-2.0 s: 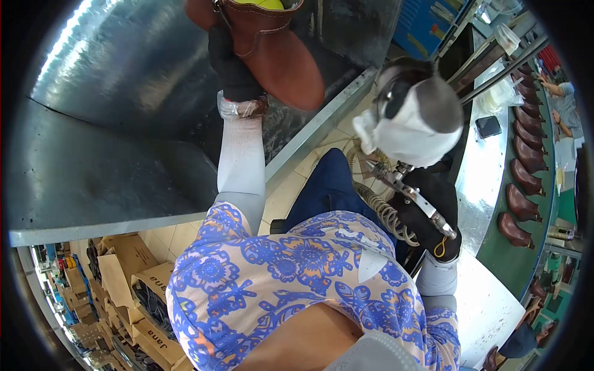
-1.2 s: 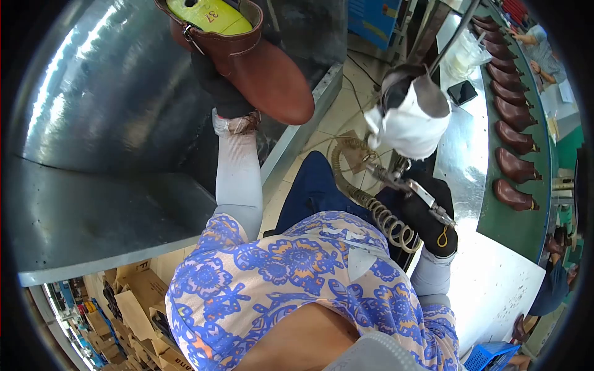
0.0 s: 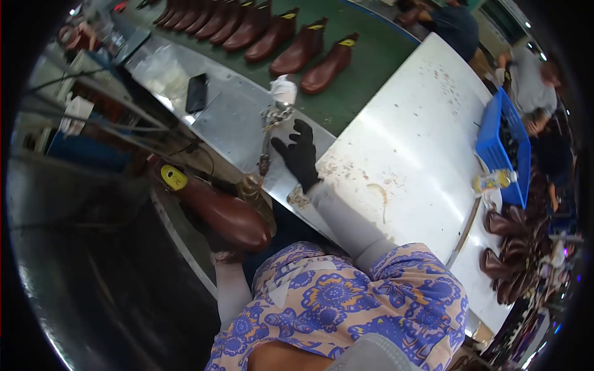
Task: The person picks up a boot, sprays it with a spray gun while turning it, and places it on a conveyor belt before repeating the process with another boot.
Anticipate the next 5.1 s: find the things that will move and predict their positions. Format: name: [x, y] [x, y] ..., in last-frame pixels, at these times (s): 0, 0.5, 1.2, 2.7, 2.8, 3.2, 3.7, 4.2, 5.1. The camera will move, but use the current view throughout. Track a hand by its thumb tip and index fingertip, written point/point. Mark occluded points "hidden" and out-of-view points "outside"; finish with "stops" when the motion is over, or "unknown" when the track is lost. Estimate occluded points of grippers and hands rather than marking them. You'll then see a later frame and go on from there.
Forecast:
spray gun with cloth-wrapped cup: [278, 111] [278, 111] [278, 111] [275, 116] [274, 118] [164, 244] [154, 284] [155, 298] [146, 283]
brown leather ankle boot: [218, 209] [379, 141] [448, 94] stops
brown leather ankle boot: [329, 67] [329, 67] [329, 67] [150, 260] [138, 269] [104, 283] [105, 278] [106, 277] [107, 272]
left hand: [241, 231]/[255, 231] [326, 172]/[328, 145] [239, 199]/[238, 181] [137, 278]/[130, 279] [125, 300]/[117, 293] [147, 331]/[144, 326] [153, 332]/[158, 327] [153, 336]/[159, 328] [148, 336]/[144, 324]
right hand: [274, 141]/[292, 125] [395, 119]/[400, 116] [367, 41]/[358, 25] [258, 134]/[261, 134] [254, 123]/[253, 127] [186, 272]/[185, 269] [186, 308]/[178, 306] [191, 324]/[183, 321] [182, 316]/[180, 312]

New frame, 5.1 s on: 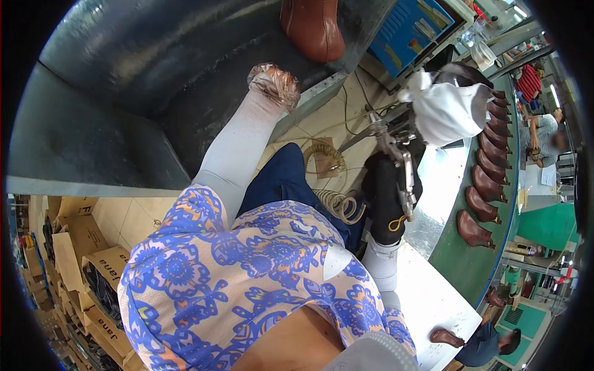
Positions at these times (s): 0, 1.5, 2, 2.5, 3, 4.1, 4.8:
spray gun with cloth-wrapped cup: [410, 134] [405, 6] [406, 77] [394, 114] [388, 132] [426, 100] [378, 139]
brown leather ankle boot: [313, 28] [294, 85] [280, 35] [290, 25] [293, 18] [286, 15] [264, 34]
left hand: [251, 69]/[276, 71] [314, 54]/[331, 59] [257, 8]/[279, 2] [257, 4]/outside outside outside [237, 11]/outside
right hand: [371, 168]/[375, 166] [381, 16]/[370, 12] [383, 86]/[375, 86] [364, 135]/[360, 139] [361, 154]/[360, 153] [397, 121]/[392, 124] [383, 156]/[389, 129]

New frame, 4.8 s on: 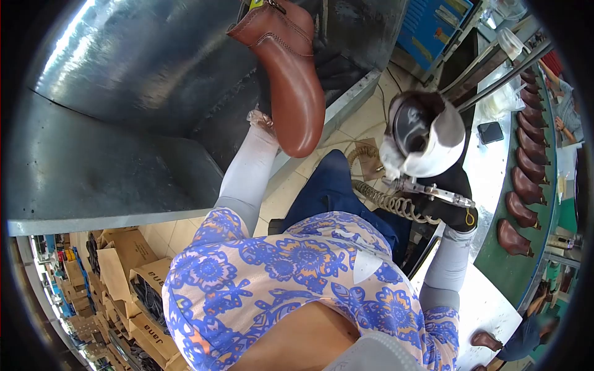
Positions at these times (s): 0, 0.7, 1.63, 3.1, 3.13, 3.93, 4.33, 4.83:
spray gun with cloth-wrapped cup: [416, 176] [406, 137] [420, 137] [495, 212] stops
brown leather ankle boot: [286, 74] [262, 44] hidden [441, 139] [448, 147] [494, 288] [506, 314] [506, 319]
left hand: [249, 59]/[281, 41] [212, 30]/[236, 11] unknown
right hand: [420, 202]/[425, 172] [400, 173]/[410, 160] [400, 181]/[410, 170] [491, 202]/[488, 203] [491, 201]/[487, 202] [506, 291]/[505, 295] [519, 316]/[518, 326] [517, 243]/[517, 240]

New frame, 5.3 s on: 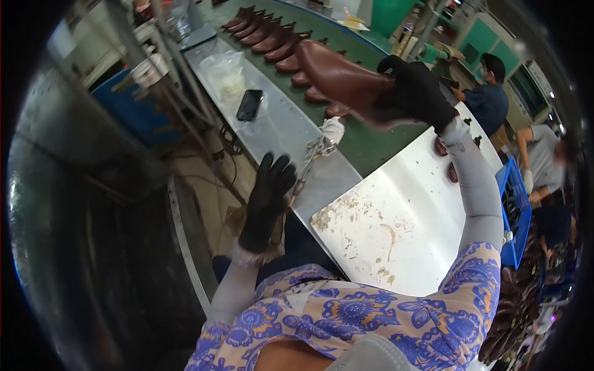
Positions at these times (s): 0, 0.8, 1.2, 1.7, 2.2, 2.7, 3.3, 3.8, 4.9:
spray gun with cloth-wrapped cup: [323, 146] [318, 150] [189, 221] [155, 272] [157, 279] [152, 266] [109, 193] [89, 185] [172, 249]
brown leather ankle boot: [357, 85] [120, 262] [94, 276] [97, 282] [97, 279] [98, 276] [110, 264] [136, 277] [101, 263]
left hand: [282, 189]/[276, 157] [105, 265]/[99, 245] [100, 306]/[90, 284] [98, 308]/[87, 288] [93, 304]/[83, 284] [90, 299]/[80, 280] [114, 284]/[106, 265] [124, 287]/[119, 270] [77, 289]/[69, 268]
right hand: [383, 103]/[386, 77] [304, 146]/[303, 147] [210, 250]/[206, 250] [173, 293]/[175, 294] [176, 303]/[180, 301] [176, 297]/[179, 294] [112, 205]/[114, 204] [102, 203]/[103, 200] [189, 283]/[186, 275]

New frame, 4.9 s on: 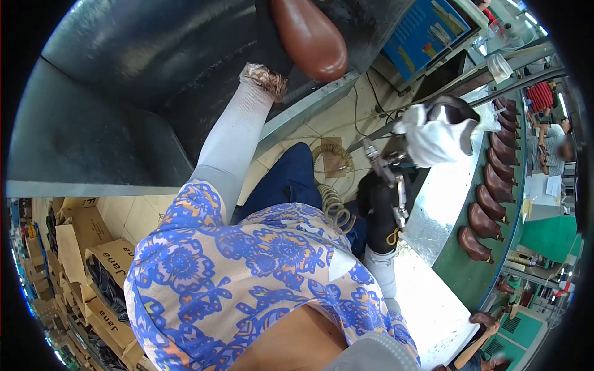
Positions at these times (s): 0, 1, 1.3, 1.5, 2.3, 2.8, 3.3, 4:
spray gun with cloth-wrapped cup: [401, 158] [421, 141] [429, 123] [429, 129] [390, 133] [394, 112] [389, 132] [474, 185]
brown leather ankle boot: [308, 37] [280, 22] [295, 29] [281, 37] [284, 33] [272, 23] [280, 24] [326, 49]
left hand: [265, 1]/outside [242, 11]/outside [242, 12]/outside [248, 7]/outside outside outside outside [300, 27]/[315, 18]
right hand: [376, 187]/[373, 176] [385, 175]/[396, 153] [380, 168]/[396, 151] [408, 166]/[403, 152] [383, 165]/[390, 152] [375, 149]/[389, 142] [369, 170]/[383, 157] [470, 182]/[462, 173]

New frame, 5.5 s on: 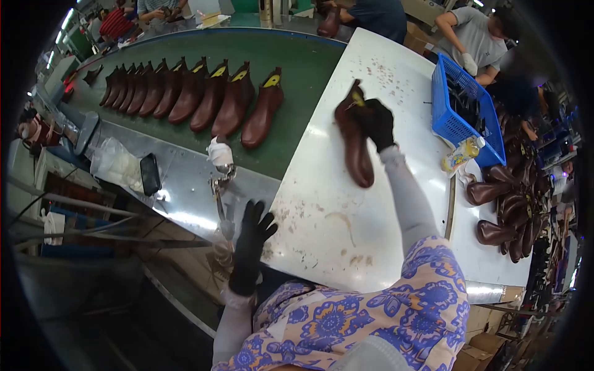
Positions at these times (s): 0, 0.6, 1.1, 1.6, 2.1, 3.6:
spray gun with cloth-wrapped cup: [222, 173] [222, 173] [222, 173] [222, 173] [223, 168] [168, 345]
brown leather ankle boot: [355, 134] [388, 83] stops
brown leather ankle boot: [263, 111] [263, 111] [273, 95] [151, 309] [153, 354] outside
left hand: [257, 223]/[251, 201] [216, 260]/[209, 245] [197, 292]/[192, 277] [169, 284]/[166, 257] outside/[140, 359] outside
right hand: [355, 110]/[366, 110] [300, 74]/[286, 62] [286, 85]/[280, 82] [188, 310]/[142, 279] [217, 198]/[225, 184] [208, 366]/[198, 362]

